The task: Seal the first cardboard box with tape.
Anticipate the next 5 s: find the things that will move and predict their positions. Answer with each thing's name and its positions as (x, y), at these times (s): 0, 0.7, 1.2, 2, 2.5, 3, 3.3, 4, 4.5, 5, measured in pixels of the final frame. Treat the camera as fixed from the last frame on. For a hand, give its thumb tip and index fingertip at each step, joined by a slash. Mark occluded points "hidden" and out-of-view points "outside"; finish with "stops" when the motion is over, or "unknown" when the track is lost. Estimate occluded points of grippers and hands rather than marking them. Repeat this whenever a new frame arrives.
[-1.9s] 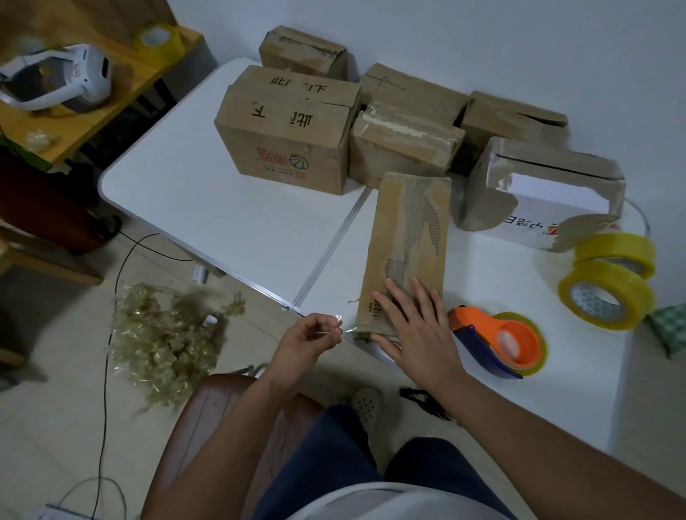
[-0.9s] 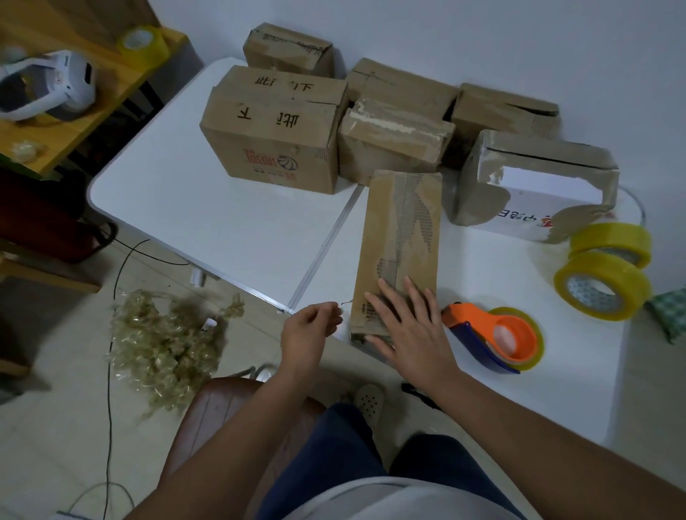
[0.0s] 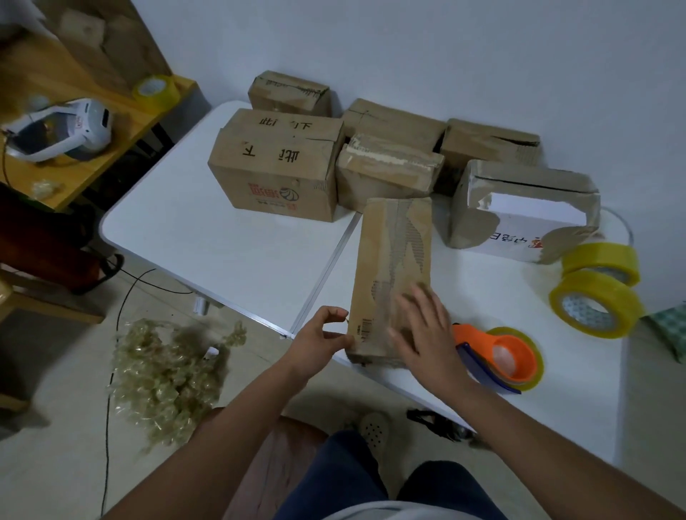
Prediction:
long cardboard box: (391, 279) (351, 283) (334, 295) (380, 294) (409, 278) (446, 285) (453, 284) (468, 294) stops
orange and blue tape dispenser: (498, 358) (498, 358) (498, 358) (498, 358) (496, 351) (506, 345) (548, 352) (541, 396) (529, 397) (553, 398)
left hand: (352, 335)/(349, 318) (324, 311)/(349, 270) (364, 318)/(353, 281) (387, 333)/(389, 290) (412, 366)/(421, 312) (414, 363)/(444, 321) (425, 364)/(451, 315) (493, 339)/(501, 352) (468, 345)/(472, 352) (398, 323)/(403, 330)
right hand: (389, 324)/(394, 291) (430, 295)/(443, 275) (424, 317)/(420, 299) (438, 373)/(419, 374) (475, 356)/(492, 370) (519, 344)/(527, 362) (578, 339)/(553, 357) (559, 374)/(554, 394) (533, 377)/(540, 388) (546, 374)/(555, 385)

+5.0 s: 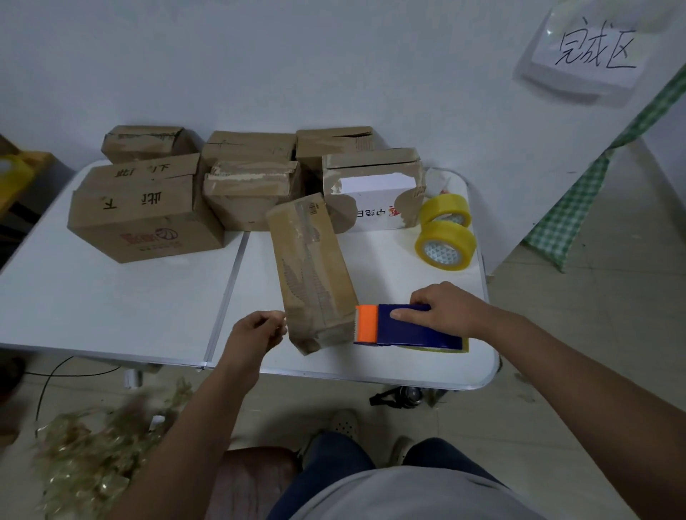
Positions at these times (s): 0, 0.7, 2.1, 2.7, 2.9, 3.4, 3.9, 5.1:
long cardboard box: (313, 271) (313, 271) (313, 271) (313, 271) (313, 271) (313, 271) (293, 266) (295, 266)
orange and blue tape dispenser: (411, 327) (423, 318) (410, 300) (384, 326) (385, 324) (385, 326) (385, 326) (389, 321)
left hand: (278, 313)/(286, 318) (270, 316)/(271, 318) (293, 326)/(287, 338) (270, 331)/(261, 336) (268, 330)/(261, 334) (248, 359)/(273, 317) (335, 310)/(334, 281) (340, 314)/(329, 279)
right hand: (392, 309)/(409, 316) (401, 302)/(416, 306) (384, 290)/(411, 293) (363, 313)/(388, 320) (362, 311)/(388, 319) (363, 313)/(388, 319) (363, 314)/(391, 321) (379, 307)/(397, 302)

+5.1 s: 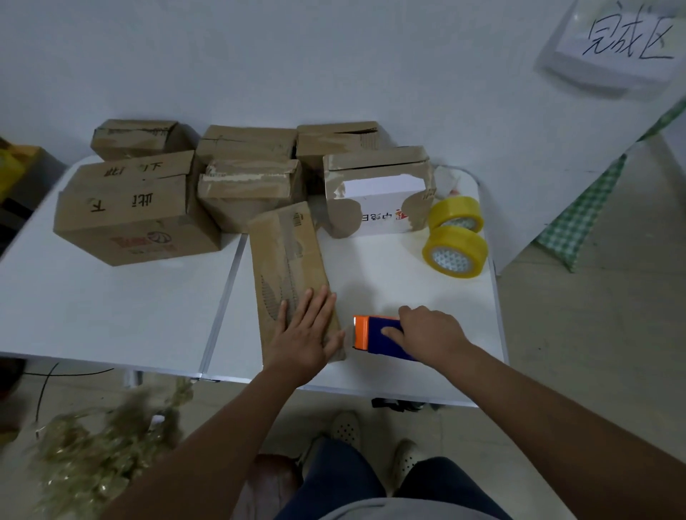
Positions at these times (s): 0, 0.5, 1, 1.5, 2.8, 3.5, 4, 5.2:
long cardboard box: (293, 284) (281, 292) (274, 290) (269, 297) (272, 285) (270, 290) (260, 299) (262, 294)
orange and blue tape dispenser: (394, 337) (412, 311) (387, 332) stops
left hand: (342, 330)/(331, 291) (338, 334)/(326, 295) (307, 335)/(318, 308) (310, 346)/(317, 313) (326, 356)/(312, 315) (323, 345)/(317, 309) (228, 370)/(255, 374) (257, 367)/(258, 365)
right hand: (384, 322)/(403, 316) (407, 297)/(429, 300) (360, 337)/(349, 332) (363, 333)/(359, 333) (338, 329)/(339, 324) (345, 362)/(332, 322) (277, 380)/(269, 327) (280, 370)/(271, 327)

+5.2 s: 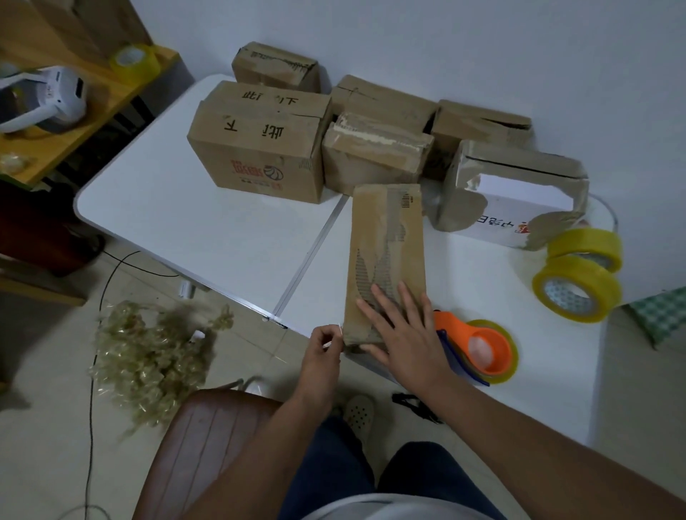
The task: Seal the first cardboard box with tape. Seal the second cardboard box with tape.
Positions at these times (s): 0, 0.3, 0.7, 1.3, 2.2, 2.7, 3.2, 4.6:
long cardboard box: (386, 266) (386, 267) (387, 267) (386, 267) (326, 278) (246, 246) (207, 206) (207, 206)
small cardboard box with torn pale seam: (376, 152) (376, 152) (376, 152) (376, 152) (376, 152) (376, 152) (376, 152) (387, 212)
left hand: (342, 332)/(342, 330) (333, 327)/(338, 331) (347, 335)/(347, 325) (352, 348)/(340, 332) (387, 334)/(377, 291) (298, 288)/(297, 248) (298, 237)/(313, 199) (401, 237)/(403, 217)
right hand: (364, 344)/(365, 299) (364, 344)/(365, 299) (366, 346)/(366, 301) (365, 347)/(365, 306) (398, 311)/(411, 293) (375, 279)/(384, 262) (397, 240)/(408, 229) (461, 304)/(470, 314)

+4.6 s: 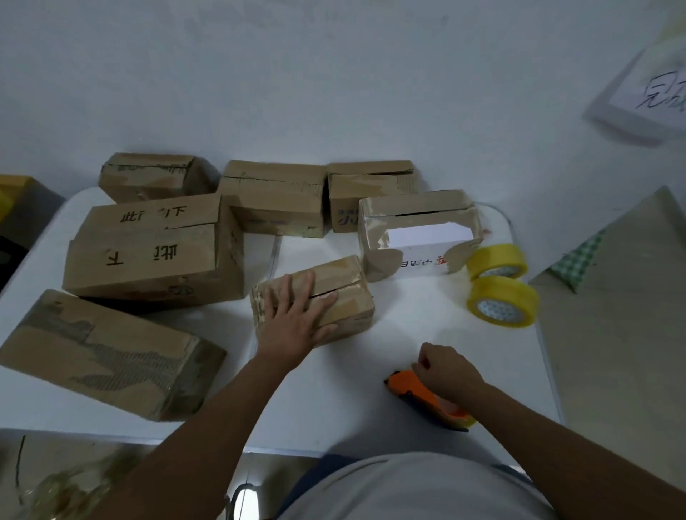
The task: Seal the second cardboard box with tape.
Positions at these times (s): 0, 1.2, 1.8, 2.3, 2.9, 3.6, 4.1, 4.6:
small cardboard box with torn pale seam: (314, 303) (368, 371) stops
orange and blue tape dispenser: (431, 399) (407, 352) (390, 355) (389, 348) (389, 351) (398, 355) (379, 354) (377, 351)
left hand: (336, 323)/(332, 295) (385, 394)/(376, 344) (342, 388)/(347, 344) (316, 327)/(335, 330) (330, 329)/(341, 332) (273, 338)/(279, 343) (275, 349)/(279, 353) (305, 349)/(297, 347)
right hand: (415, 361)/(426, 369) (407, 320)/(425, 348) (379, 325)/(391, 333) (378, 318)/(387, 325) (377, 319)/(386, 326) (374, 330)/(396, 332) (355, 329)/(389, 333) (354, 328)/(388, 334)

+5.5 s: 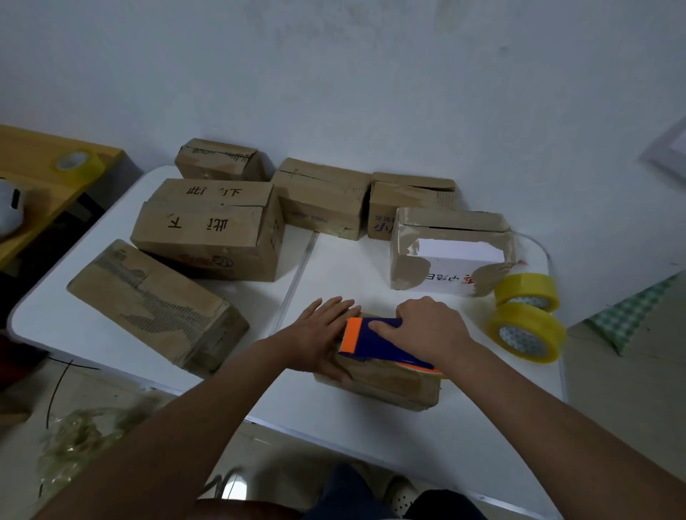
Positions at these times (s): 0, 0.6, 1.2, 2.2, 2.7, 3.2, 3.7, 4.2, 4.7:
small cardboard box with torn pale seam: (376, 361) (381, 358) (351, 354) (338, 340) (325, 337) (327, 338) (329, 341) (327, 339) (322, 337)
orange and blue tape dispenser: (392, 345) (462, 369) (423, 367) (432, 384) (426, 392) (438, 406) (461, 411) (437, 404) (414, 386)
left hand: (352, 379)/(357, 306) (351, 378)/(358, 310) (341, 383)/(359, 308) (369, 345)/(372, 310) (361, 342)/(357, 305) (383, 352)/(374, 311) (391, 360)/(370, 310) (383, 353)/(371, 311) (381, 351)/(372, 311)
right hand: (370, 318)/(400, 326) (441, 341)/(468, 358) (407, 340)/(429, 359) (427, 361)/(440, 382) (423, 375)/(439, 392) (430, 382)/(450, 405) (459, 391)/(475, 408) (430, 388)/(447, 387) (405, 367)/(424, 376)

